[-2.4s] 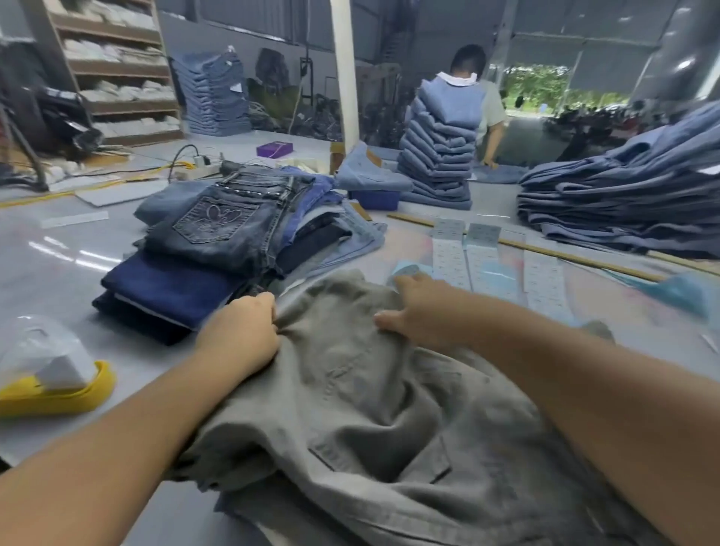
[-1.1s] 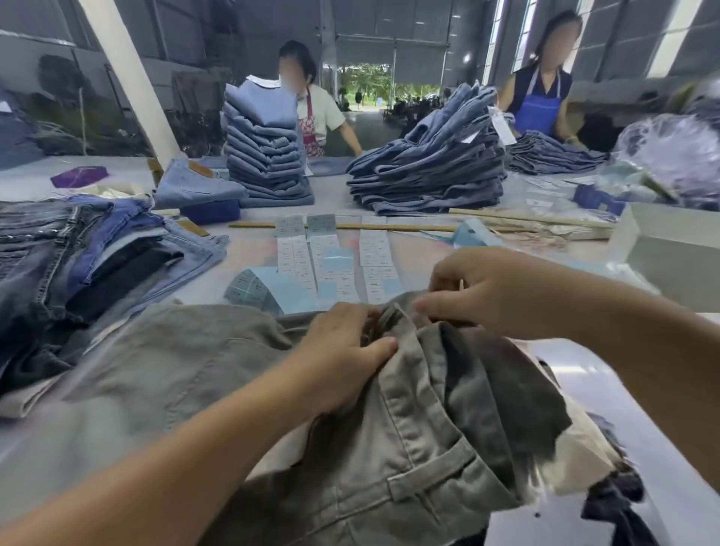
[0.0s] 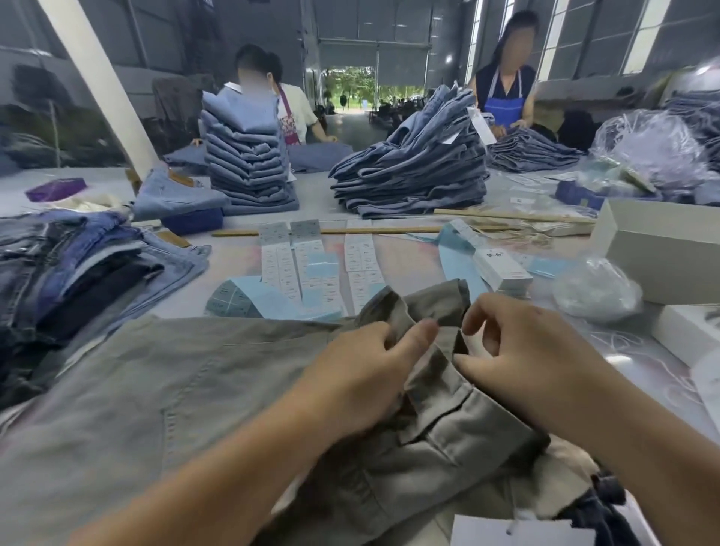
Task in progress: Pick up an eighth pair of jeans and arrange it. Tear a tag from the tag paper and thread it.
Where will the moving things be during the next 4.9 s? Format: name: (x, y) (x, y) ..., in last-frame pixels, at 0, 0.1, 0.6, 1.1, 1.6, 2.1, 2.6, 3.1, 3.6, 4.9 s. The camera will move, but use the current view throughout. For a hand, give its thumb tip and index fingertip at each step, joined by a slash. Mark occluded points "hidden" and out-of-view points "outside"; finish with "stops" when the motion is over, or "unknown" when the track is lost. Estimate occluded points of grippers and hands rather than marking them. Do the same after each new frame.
grey-olive jeans: (292, 422) (294, 426) (250, 445) (252, 440) (268, 425) (271, 436) (265, 438) (273, 424) (262, 400) (410, 343)
left hand: (442, 321)/(395, 368) (458, 316)/(402, 366) (336, 433)/(368, 397) (329, 391)/(354, 378) (406, 334)/(355, 352) (342, 350)/(352, 367) (337, 409)/(346, 387) (355, 345)/(362, 314) (368, 370)/(378, 369) (298, 311)/(291, 314)
right hand: (444, 355)/(460, 341) (425, 362)/(445, 366) (402, 390)/(367, 377) (363, 357)/(371, 326) (396, 322)/(391, 336) (389, 329)/(392, 347) (384, 333)/(385, 348) (387, 333)/(388, 311) (387, 311)/(393, 322) (358, 313)/(354, 319)

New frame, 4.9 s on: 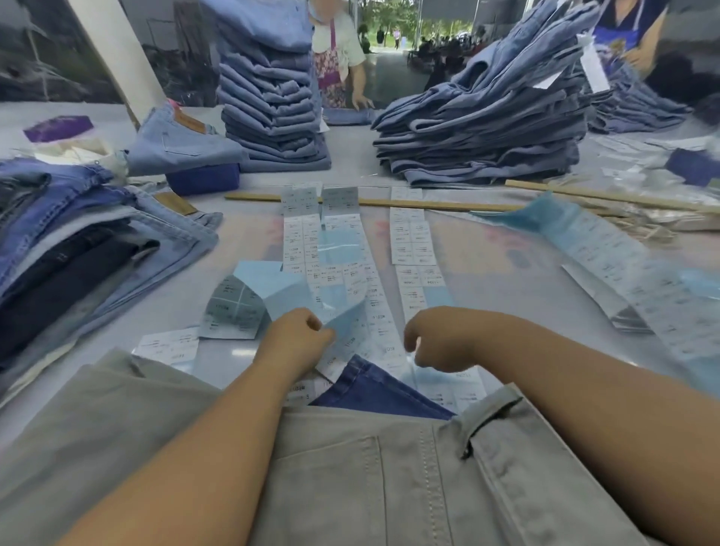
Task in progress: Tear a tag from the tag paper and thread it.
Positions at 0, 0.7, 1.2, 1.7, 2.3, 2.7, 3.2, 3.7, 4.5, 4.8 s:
curled blue-backed label strip: (283, 302) (282, 307) (279, 297) (318, 322) (295, 314) stops
long blue-backed label strip: (624, 268) (624, 268) (624, 268) (681, 298) (678, 306) (677, 305) (682, 308) (690, 303) (719, 307) (675, 307)
small white label sticker: hidden hidden hidden hidden hidden hidden hidden hidden (716, 211) (693, 269)
left hand: (330, 328)/(320, 332) (337, 321)/(322, 342) (368, 317)/(357, 309) (575, 380)/(557, 371) (620, 321)/(634, 299) (654, 358)/(637, 339) (640, 348)/(620, 356) (638, 321)/(622, 328) outside/(712, 250) (673, 253)/(677, 259)
right hand: (421, 349)/(411, 352) (382, 367)/(374, 330) (449, 341)/(449, 322) (708, 354)/outside (635, 374)/(625, 369) (627, 381)/(616, 374) (628, 383)/(607, 371) (648, 388)/(654, 397) (661, 363)/(647, 332) (713, 329)/(677, 294)

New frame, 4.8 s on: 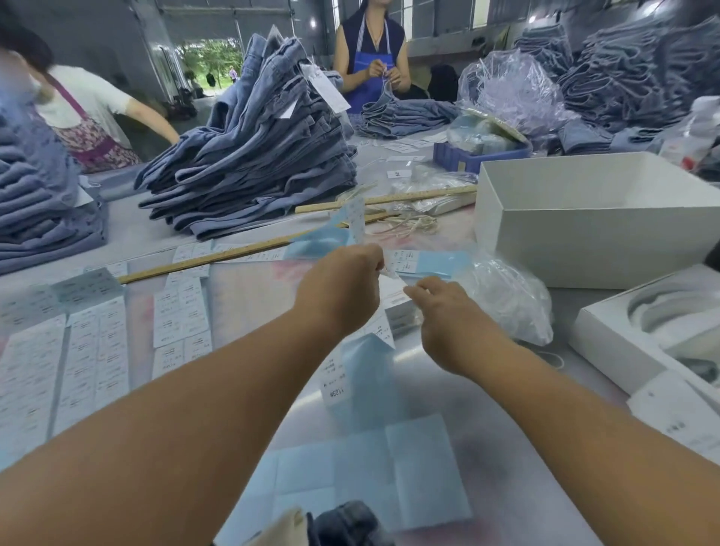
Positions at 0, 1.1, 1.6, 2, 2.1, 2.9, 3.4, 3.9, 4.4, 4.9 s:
stack of white hang tags: (396, 302) (382, 285) (374, 287) (389, 311) (397, 318) (471, 417) (475, 413) (484, 438) (495, 486) (495, 486)
small white label sticker: (388, 272) (367, 278) (367, 283) (365, 283) (374, 281) (456, 368) (453, 362) (448, 356) (450, 352) (464, 375)
white hang tag with black characters: hidden (383, 278) (375, 283) (390, 306) (398, 314) (467, 396) (470, 389) (480, 394) (482, 387) (496, 378)
left hand: (366, 263)/(376, 266) (371, 323)/(371, 284) (368, 324)/(367, 288) (364, 310)/(365, 280) (368, 310)/(371, 281) (445, 350)/(443, 361) (434, 333)/(445, 329) (426, 328)/(438, 323) (429, 329)/(442, 316) (444, 339)/(459, 355)
right hand: (430, 317)/(404, 291) (389, 312)/(390, 308) (371, 319)/(397, 298) (382, 344)/(414, 322) (388, 353)/(421, 329) (466, 459)/(503, 428) (452, 414)/(499, 394) (476, 407)/(499, 399) (474, 412)/(502, 385) (512, 396)/(501, 394)

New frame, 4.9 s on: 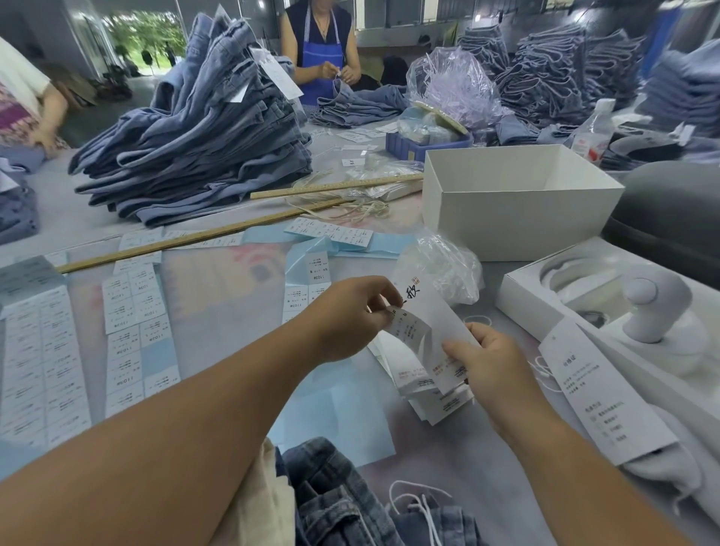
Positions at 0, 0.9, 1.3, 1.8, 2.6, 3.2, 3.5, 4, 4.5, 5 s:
small white label sticker: (407, 329) (414, 336) (413, 339) (414, 361) (416, 365) (425, 379) stops
white hang tag with black characters: (434, 332) (428, 349) (424, 350) (417, 354) (416, 365) (426, 375) (427, 375) (425, 381) (427, 385) (427, 387)
left hand: (391, 301)/(402, 312) (410, 308)/(408, 314) (410, 319)/(409, 315) (417, 349)/(376, 291) (409, 337)/(402, 298) (424, 345)/(416, 304) (424, 354)/(416, 298) (437, 377)/(427, 355) (425, 366)/(429, 363) (430, 373)/(427, 363)
right hand: (447, 345)/(438, 344) (446, 347)/(422, 341) (442, 351)/(417, 337) (442, 376)/(416, 367) (430, 375)/(414, 376) (451, 376)/(457, 399) (442, 384)/(453, 378) (431, 385)/(449, 370) (471, 376)/(462, 378) (470, 379)/(461, 381)

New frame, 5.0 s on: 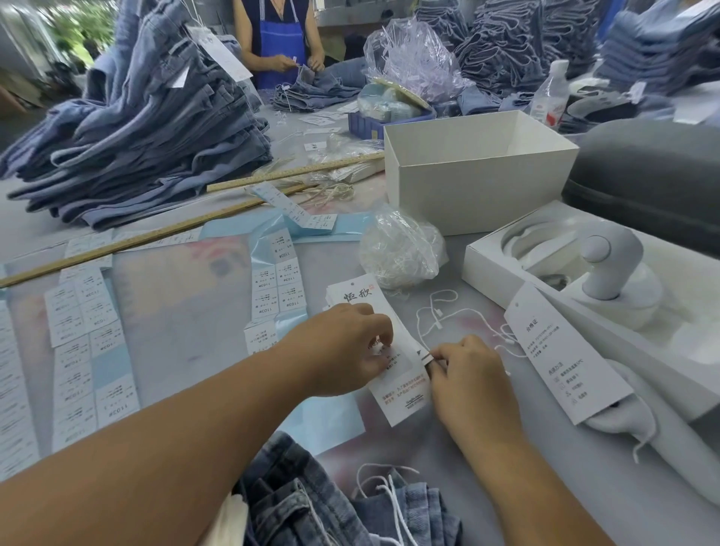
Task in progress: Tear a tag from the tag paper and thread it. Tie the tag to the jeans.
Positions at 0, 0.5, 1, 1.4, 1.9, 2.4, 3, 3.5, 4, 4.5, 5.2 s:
small white label sticker: (388, 360) (381, 347) (376, 346) (378, 349) (361, 322) hidden hidden hidden hidden hidden hidden
white hang tag with black characters: (391, 366) (388, 356) (384, 355) (383, 352) (360, 305) outside hidden hidden hidden hidden hidden
white tag string with clasp: hidden (437, 333) (439, 349) (431, 341) (435, 306) hidden hidden hidden hidden hidden hidden
left hand: (394, 352)/(391, 342) (389, 348)/(369, 306) (389, 352)/(352, 298) (382, 332)/(366, 304) (372, 271)/(353, 236) (140, 529)/(205, 459) unknown
right hand: (436, 354)/(428, 356) (454, 343)/(449, 346) (448, 348)/(419, 331) (426, 343)/(425, 324) (439, 305)/(436, 320) unknown

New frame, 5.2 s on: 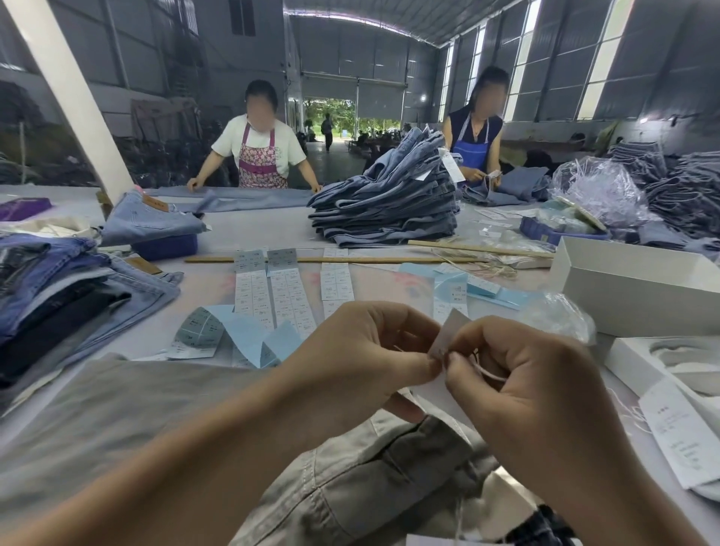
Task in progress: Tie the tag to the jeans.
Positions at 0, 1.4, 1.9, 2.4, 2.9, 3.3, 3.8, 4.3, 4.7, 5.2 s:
grey-olive jeans: (276, 456) (276, 456) (276, 456) (276, 456) (276, 456) (276, 456) (227, 475) (232, 472) stops
white hang tag with black characters: (452, 381) (439, 373) (455, 411) hidden hidden hidden hidden (568, 471) (568, 471) hidden
white tag string with clasp: (478, 366) (415, 345) (423, 342) (413, 346) (425, 372) (410, 404) (419, 448) (408, 438) (398, 431) (399, 399)
left hand: (441, 368)/(458, 354) (355, 278)/(360, 291) (400, 340)/(406, 367) (406, 358)/(419, 373) (404, 355)/(423, 360) (392, 397)/(398, 404) (393, 438)/(393, 446) (379, 429)/(401, 438) (390, 430)/(406, 439) (382, 384)/(396, 391)
right hand: (447, 363)/(443, 365) (456, 442)/(417, 364) (447, 313)/(407, 323) (427, 316)/(394, 354) (431, 346)/(429, 405) (381, 414)/(385, 424) (412, 455)/(421, 462) (405, 444)/(418, 464) (405, 436)/(398, 449) (414, 393)/(401, 395)

